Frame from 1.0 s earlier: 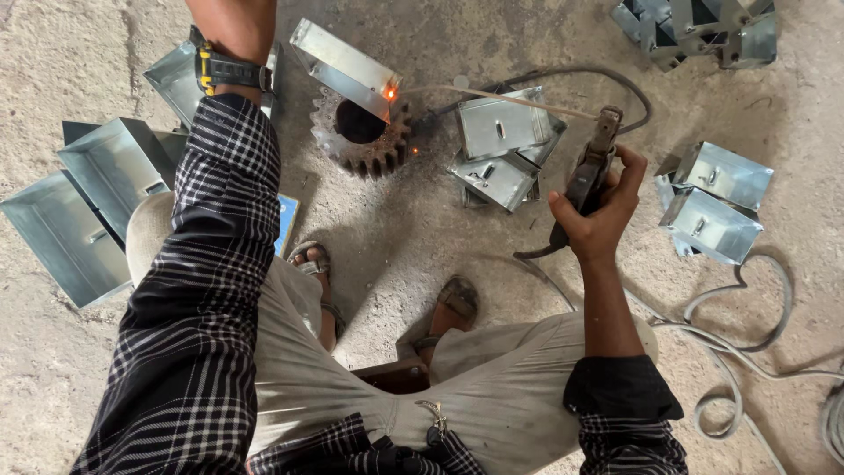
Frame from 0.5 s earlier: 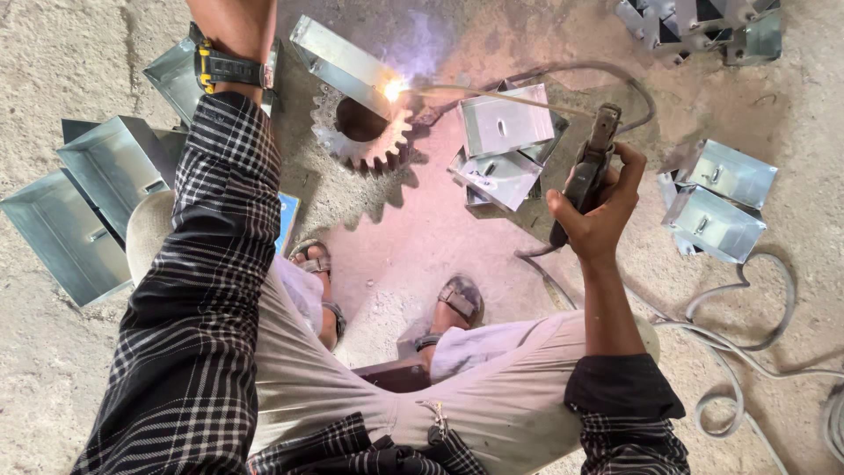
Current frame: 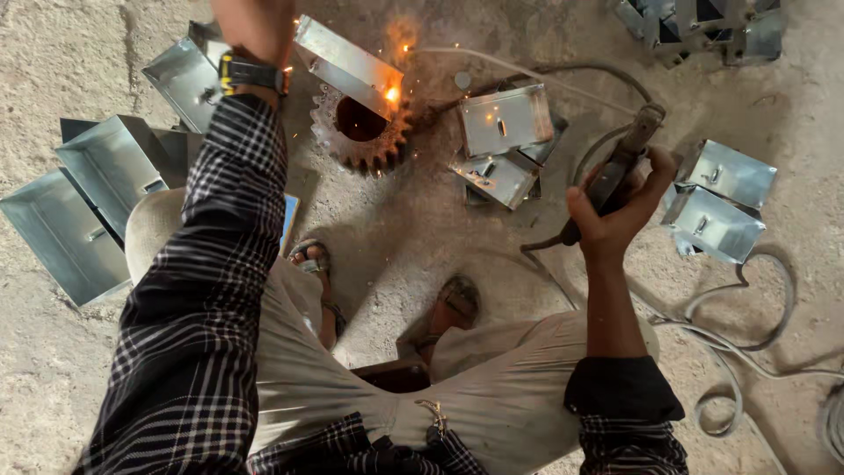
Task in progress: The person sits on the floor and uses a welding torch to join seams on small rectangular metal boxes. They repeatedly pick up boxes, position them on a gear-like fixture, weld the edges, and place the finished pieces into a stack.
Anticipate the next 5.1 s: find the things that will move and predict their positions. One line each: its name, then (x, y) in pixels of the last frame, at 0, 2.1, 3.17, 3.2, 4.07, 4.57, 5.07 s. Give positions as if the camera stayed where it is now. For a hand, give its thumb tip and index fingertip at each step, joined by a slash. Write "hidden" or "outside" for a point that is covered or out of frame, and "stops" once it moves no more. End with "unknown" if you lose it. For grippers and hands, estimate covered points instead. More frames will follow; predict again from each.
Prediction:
welding electrode holder with rod: (617, 169) (587, 172) (603, 172) (602, 172) (605, 173) (710, 183) (789, 226)
small rectangular metal box: (347, 67) (347, 67) (347, 67) (347, 67) (347, 67) (361, 101) (472, 131)
orange-handled pliers: hidden hidden hidden hidden hidden (288, 56) (409, 111)
right hand: (572, 185)/(639, 149) (550, 188)/(609, 154) (557, 188)/(621, 156) (557, 188)/(620, 156) (562, 188)/(627, 158) (671, 182)/(750, 172) (774, 213)/(834, 220)

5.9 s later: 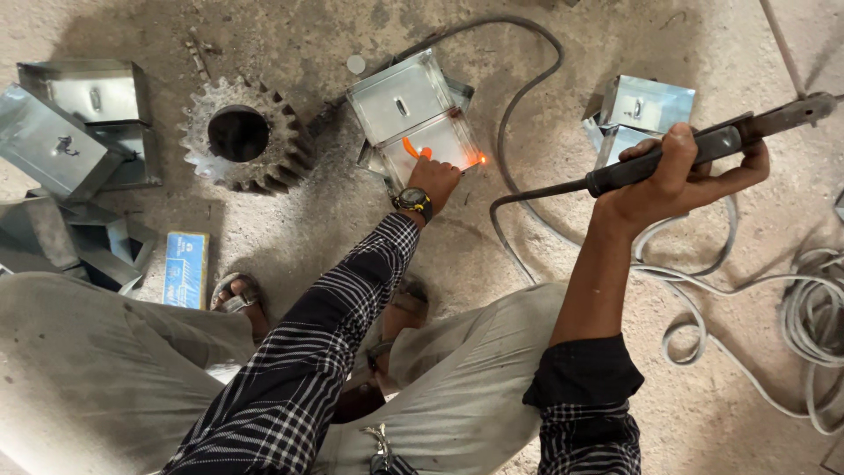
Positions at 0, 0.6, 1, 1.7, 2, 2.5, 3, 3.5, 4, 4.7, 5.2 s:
welding electrode holder with rod: (712, 145) (580, 144) (558, 149) (508, 152) (498, 156) (495, 158) (488, 159) (480, 163) (493, 163) (482, 166) (486, 166)
small rectangular metal box: (53, 142) (53, 142) (63, 157) (167, 89) (202, 93) stops
orange-handled pliers: (417, 149) (99, 144) (116, 189) (88, 133) (72, 102) (36, 31) outside outside (0, 52) (1, 44) (7, 50)
left hand: (451, 178)/(451, 179) (148, 93)/(121, 99) (151, 147)/(137, 158) (245, 73)/(253, 91) (268, 78)/(259, 87) outside outside outside outside outside outside
right hand: (684, 135)/(748, 132) (550, 149)/(602, 121) (527, 160)/(579, 129) (474, 165)/(528, 123) (466, 172)/(518, 128) (461, 178)/(514, 132) (455, 181)/(504, 134) (450, 183)/(496, 136) (457, 182)/(513, 135) (452, 186)/(499, 139) (455, 185)/(504, 140)

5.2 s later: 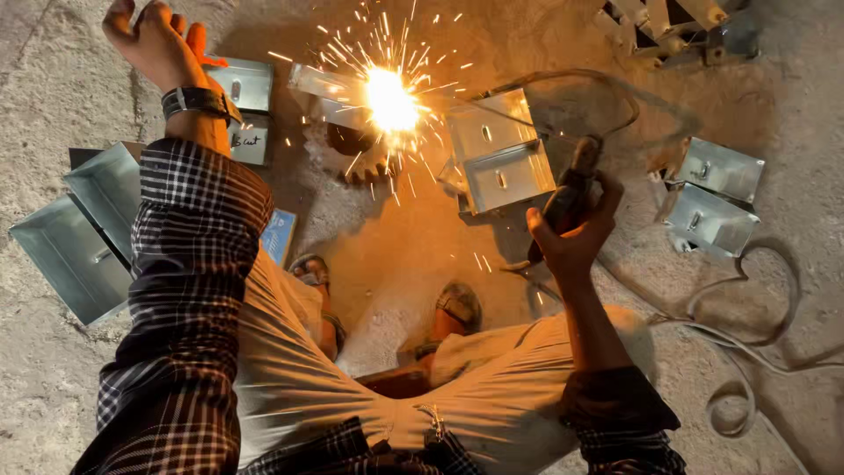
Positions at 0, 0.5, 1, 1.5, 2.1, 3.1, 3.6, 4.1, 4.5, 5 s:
welding electrode holder with rod: (567, 195) (563, 193) (561, 190) (585, 192) (583, 194) (551, 198) (553, 194) (559, 194) stops
small rectangular metal box: (339, 96) (339, 96) (339, 96) (335, 101) (339, 110) (329, 117) (329, 117) (329, 117) (337, 117) (333, 133)
orange-handled pliers: (202, 49) (207, 49) (217, 53) (317, 138) (274, 86) hidden hidden hidden (265, 66) (292, 120)
left hand: (159, 9)/outside (163, 4)/(137, 0) (181, 9)/outside (314, 81)/(311, 102) (338, 90)/(340, 85) unknown
right hand: (535, 208)/(588, 175) (531, 209)/(584, 172) (532, 208)/(584, 175) (547, 204)/(609, 170) (545, 207)/(607, 170) (522, 210)/(573, 174) (522, 211)/(574, 175) (524, 207)/(582, 171) stops

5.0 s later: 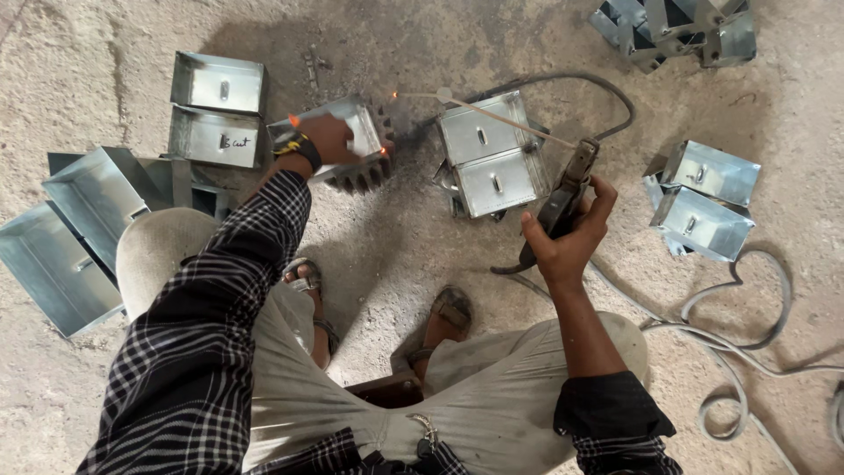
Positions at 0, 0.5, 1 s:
small rectangular metal box: (332, 136) (344, 121) (346, 105)
orange-handled pliers: (291, 121) (273, 98) hidden
left hand: (350, 150)/(343, 137) (323, 108)/(326, 106) (333, 59)/(326, 51)

